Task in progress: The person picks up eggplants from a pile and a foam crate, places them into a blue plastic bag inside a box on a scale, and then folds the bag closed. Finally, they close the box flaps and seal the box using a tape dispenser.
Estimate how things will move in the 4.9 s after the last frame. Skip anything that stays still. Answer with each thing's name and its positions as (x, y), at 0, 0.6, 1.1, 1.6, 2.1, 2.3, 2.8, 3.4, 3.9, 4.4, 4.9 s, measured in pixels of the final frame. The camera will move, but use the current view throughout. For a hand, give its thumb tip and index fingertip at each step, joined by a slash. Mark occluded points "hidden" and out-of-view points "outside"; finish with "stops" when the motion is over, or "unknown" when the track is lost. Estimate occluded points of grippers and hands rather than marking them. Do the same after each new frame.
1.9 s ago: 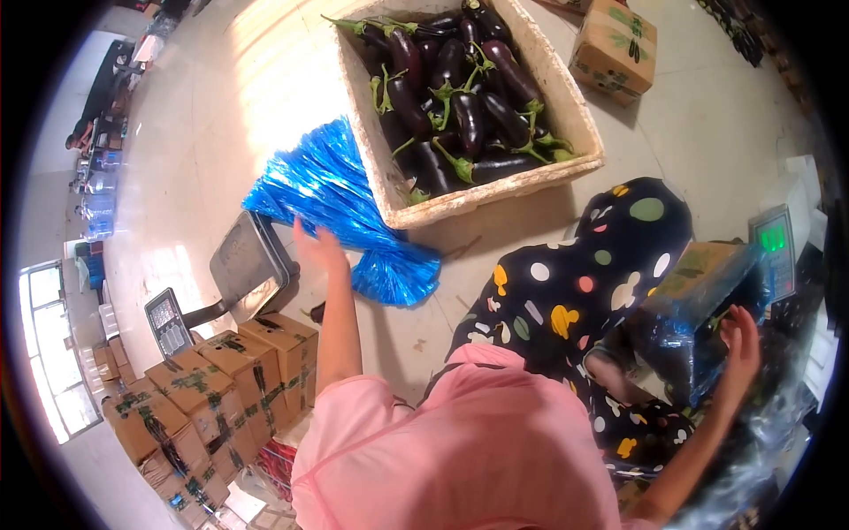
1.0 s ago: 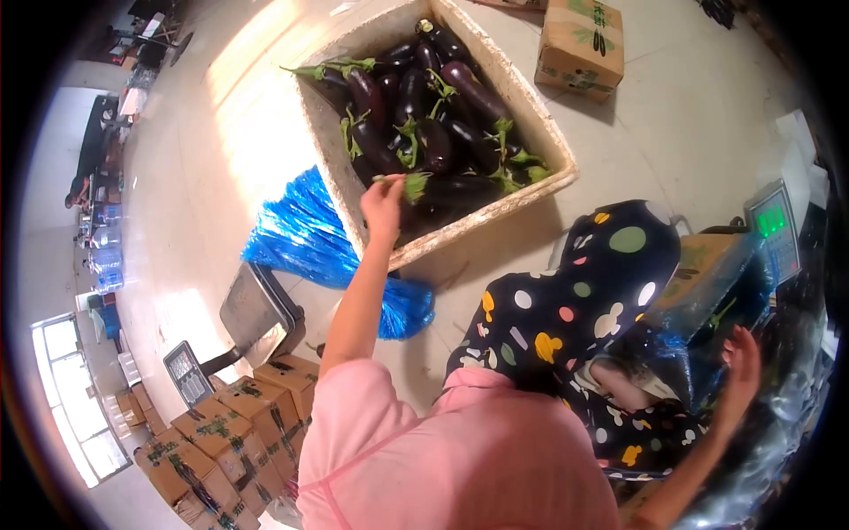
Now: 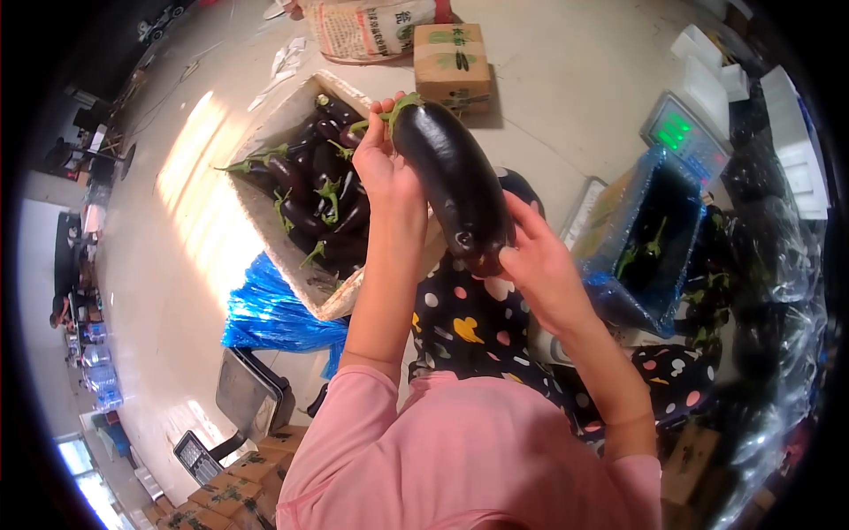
large purple eggplant: (454, 183) (575, 149) (601, 159) (632, 176) (654, 210) (645, 227) (593, 239) (593, 239) (593, 239) hidden hidden
blue plastic liner bag: (647, 245) (647, 245) (647, 245) (647, 245) (647, 245) (647, 245) (647, 245) (647, 245) (649, 238) (659, 256) (637, 262)
left hand: (368, 114)/(378, 106) (566, 113)/(568, 91) (601, 109)/(644, 123) (641, 134)/(678, 159) (684, 180)/(692, 192) (690, 221)/(687, 211) (670, 230)/(663, 192) (631, 149)/(608, 149) (645, 143)/(650, 144) (647, 293)/(645, 293) (617, 256)/(612, 232)
right hand: (505, 254)/(494, 196) (630, 222)/(602, 182) (657, 255)/(672, 219) (715, 270)/(710, 248) (715, 288)/(713, 268) (726, 298)/(727, 282) (737, 321)/(739, 305) (710, 259)/(702, 252) (691, 245)/(687, 237) (684, 296)/(677, 287) (657, 332)/(662, 308)

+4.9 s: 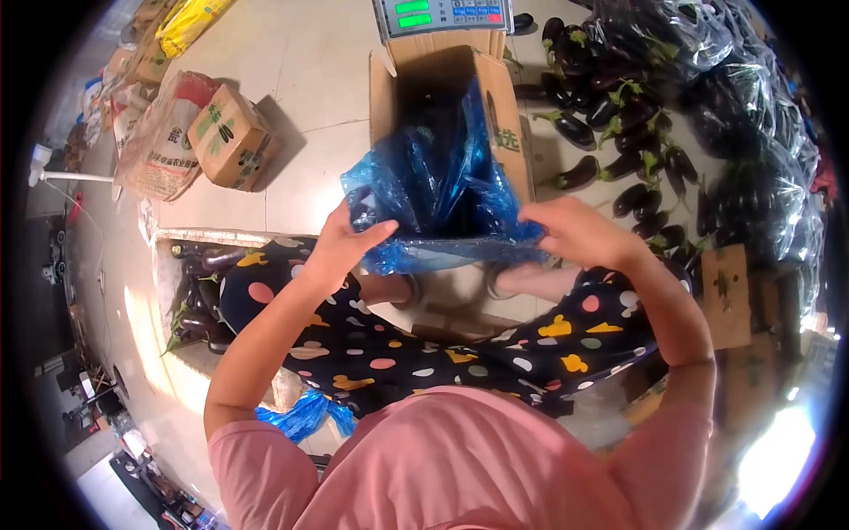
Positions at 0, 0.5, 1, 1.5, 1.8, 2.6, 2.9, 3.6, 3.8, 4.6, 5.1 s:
blue plastic liner bag: (444, 192) (517, 224) (479, 164) (494, 173) (519, 172) (483, 159) (473, 155) (483, 125) stops
cardboard box with green print: (446, 152) (446, 152) (446, 152) (446, 152) (446, 152) (446, 152) (446, 152) (469, 142) (468, 150) stops
left hand: (392, 224)/(383, 194) (503, 218)/(505, 189) (437, 103)/(455, 104) (458, 113)/(457, 97) (533, 220)/(505, 163) (491, 103)/(494, 109) (465, 126)/(459, 122) (450, 55)/(449, 22) (437, 84)/(439, 67) (464, 67)/(462, 42) (517, 138)/(531, 125)
right hand: (541, 245)/(523, 214) (494, 161)/(484, 145) (477, 203)/(465, 145) (484, 169)/(479, 159) (493, 113)/(485, 112) (501, 140)/(493, 122) (495, 151)/(486, 111) (454, 250)/(455, 201) (449, 191)/(461, 142) (520, 204)/(529, 157) (410, 239)/(436, 183)

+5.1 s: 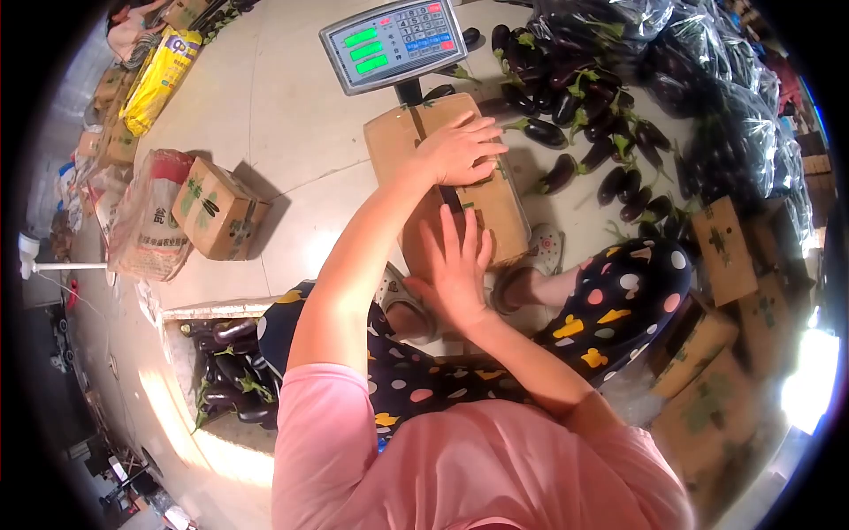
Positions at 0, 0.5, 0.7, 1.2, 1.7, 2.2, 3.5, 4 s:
blue plastic liner bag: (460, 172) (460, 172) (460, 172) (460, 172) (495, 148) (477, 143) (477, 151) (478, 151)
cardboard box with green print: (446, 188) (462, 170) (467, 171) (472, 167) stops
left hand: (491, 163)/(501, 147) (458, 120)/(456, 110) (444, 131)/(438, 114) (451, 145)/(457, 131) (469, 214)/(462, 197) (461, 219)/(466, 193) (469, 163)/(480, 147) (465, 208)/(476, 182)
right hand: (414, 282)/(426, 226) (510, 234)/(495, 200) (550, 204)/(529, 180) (533, 161)/(525, 154) (537, 169)/(537, 163) (528, 205)/(502, 177) (513, 197)/(501, 173) (497, 157)/(476, 131)

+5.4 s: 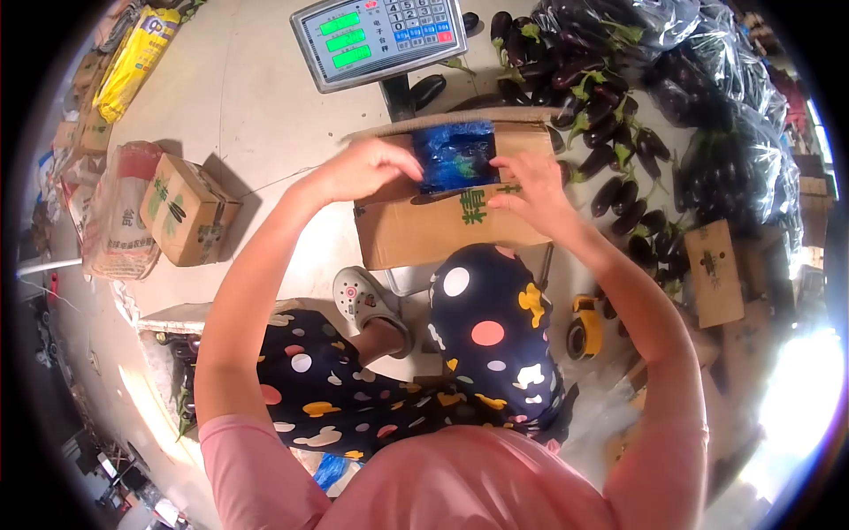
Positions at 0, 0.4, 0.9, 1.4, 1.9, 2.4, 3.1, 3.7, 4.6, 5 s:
yellow tape dispenser: (584, 329) (584, 329) (584, 329) (584, 329) (584, 329) (592, 321) (596, 153) (462, 178) (425, 184) (383, 196)
left hand: (395, 174)/(417, 181) (436, 224)/(435, 175) (464, 155)/(438, 117) (476, 163)/(447, 125) (465, 156)/(454, 123) (465, 159)/(463, 130) (451, 156)/(449, 131) (365, 159)/(404, 150) (315, 190)/(320, 193) (292, 210)/(295, 214)
right hand: (493, 204)/(499, 165) (505, 201)/(501, 175) (497, 156)/(503, 128) (525, 115)/(538, 83) (613, 288)/(623, 273) (580, 337)/(598, 319) (587, 200)/(585, 143) (518, 201)/(466, 145) (503, 197)/(443, 161) (463, 200)/(405, 176)

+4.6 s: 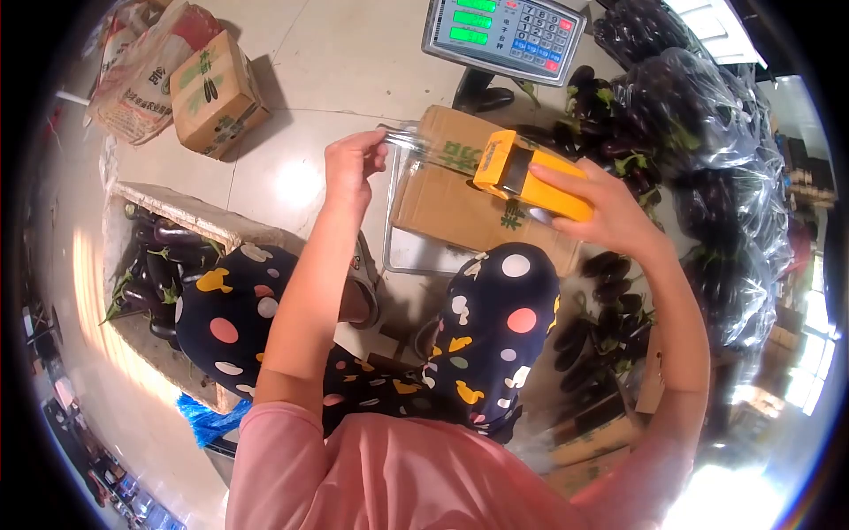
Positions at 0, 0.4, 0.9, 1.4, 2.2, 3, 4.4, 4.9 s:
cardboard box with green print: (484, 192) (484, 192) (484, 192) (484, 192) (487, 210) (476, 202) (481, 195) (486, 195)
yellow tape dispenser: (528, 179) (484, 169) (463, 166) (474, 175) (539, 188) (651, 251) (586, 239) (620, 245)
left hand: (382, 132)/(385, 137) (340, 140)/(341, 145) (379, 192)/(373, 179) (461, 90)/(461, 90) (475, 139)/(482, 133) (528, 222)/(553, 152) (578, 256)/(585, 240) (579, 251)/(584, 241)
right hand: (558, 221)/(531, 169) (525, 208)/(490, 162) (512, 202)/(481, 158) (508, 209)/(488, 170) (587, 245)/(558, 199) (654, 286)/(643, 251) (578, 261)/(577, 234) (608, 253)/(602, 244)

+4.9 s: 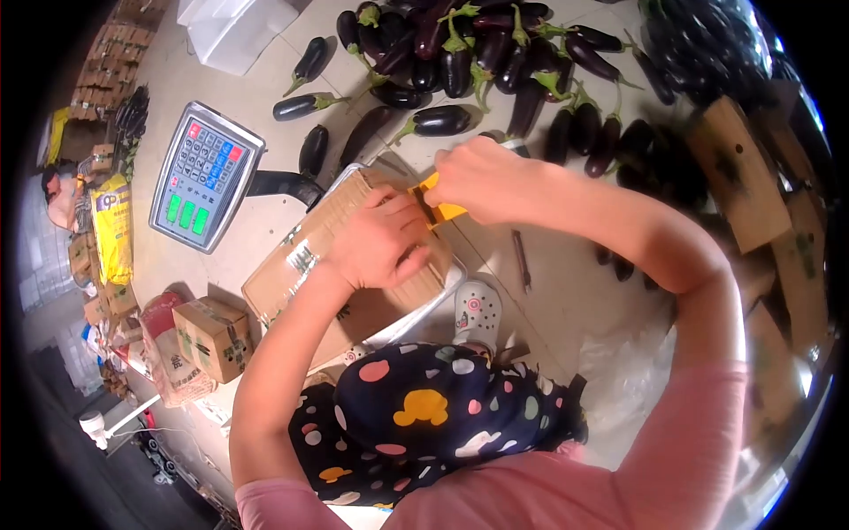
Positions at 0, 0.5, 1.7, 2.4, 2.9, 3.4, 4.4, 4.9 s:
cardboard box with green print: (348, 265) (349, 271) (336, 320) (341, 296) (347, 293) (347, 299) (307, 306) (311, 312)
yellow tape dispenser: (447, 196) (519, 210) (444, 201) (424, 204) (424, 224) (424, 228) (356, 242) (438, 314)
left hand: (421, 252)/(420, 233) (420, 241)/(422, 226) (290, 232)/(294, 218) (351, 227)/(357, 170) (359, 242)/(375, 178) (354, 239)/(344, 203) (398, 366)/(394, 343) (395, 358)/(389, 334)
right hand: (470, 198)/(451, 200) (529, 236)/(515, 195) (453, 204)/(441, 161) (429, 193)/(417, 174) (433, 224)/(417, 194) (435, 232)/(420, 197) (348, 238)/(337, 227) (442, 317)/(423, 292)

